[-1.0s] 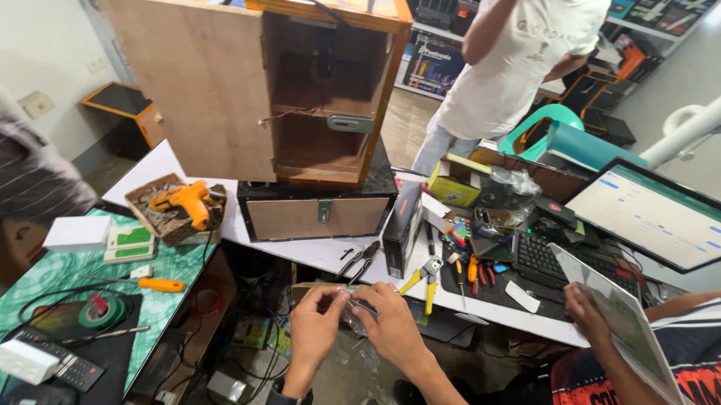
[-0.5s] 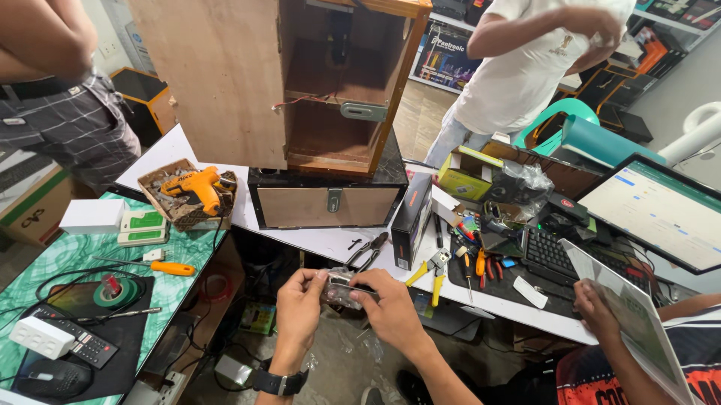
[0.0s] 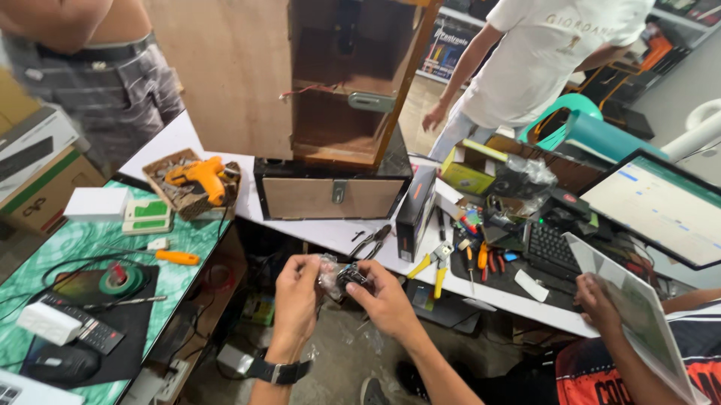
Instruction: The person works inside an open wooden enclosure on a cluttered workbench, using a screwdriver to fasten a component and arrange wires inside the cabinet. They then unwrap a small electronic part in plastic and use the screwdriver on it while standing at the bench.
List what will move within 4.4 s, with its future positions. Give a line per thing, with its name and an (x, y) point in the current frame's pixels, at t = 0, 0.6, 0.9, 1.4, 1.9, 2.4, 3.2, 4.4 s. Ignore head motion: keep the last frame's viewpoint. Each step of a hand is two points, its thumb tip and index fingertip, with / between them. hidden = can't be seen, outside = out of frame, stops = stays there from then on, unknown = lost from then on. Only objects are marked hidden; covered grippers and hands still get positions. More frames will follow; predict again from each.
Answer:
small black circuit board: (354, 278) (345, 278) (341, 297) (392, 295) (418, 265) (420, 255) (436, 235) (450, 238)
small clear plastic bag: (330, 278) (299, 303) (315, 300) (406, 304) (438, 265) hidden hidden hidden
black and orange screwdriver: (470, 266) (470, 266) (470, 266) (470, 266) (470, 266) (470, 266) (472, 243) (516, 182)
left hand: (312, 259)/(317, 262) (278, 289)/(281, 287) (303, 302)/(301, 288) (380, 289)/(391, 295) (411, 259)/(423, 264) (416, 253)/(422, 253) (433, 237)/(431, 229) (464, 248)/(450, 228)
right hand: (348, 288)/(350, 273) (354, 278)/(349, 263) (347, 297)/(345, 278) (393, 312)/(396, 280) (447, 267)/(447, 267) (456, 268)/(456, 268) (466, 251)/(479, 236) (497, 208)/(523, 168)

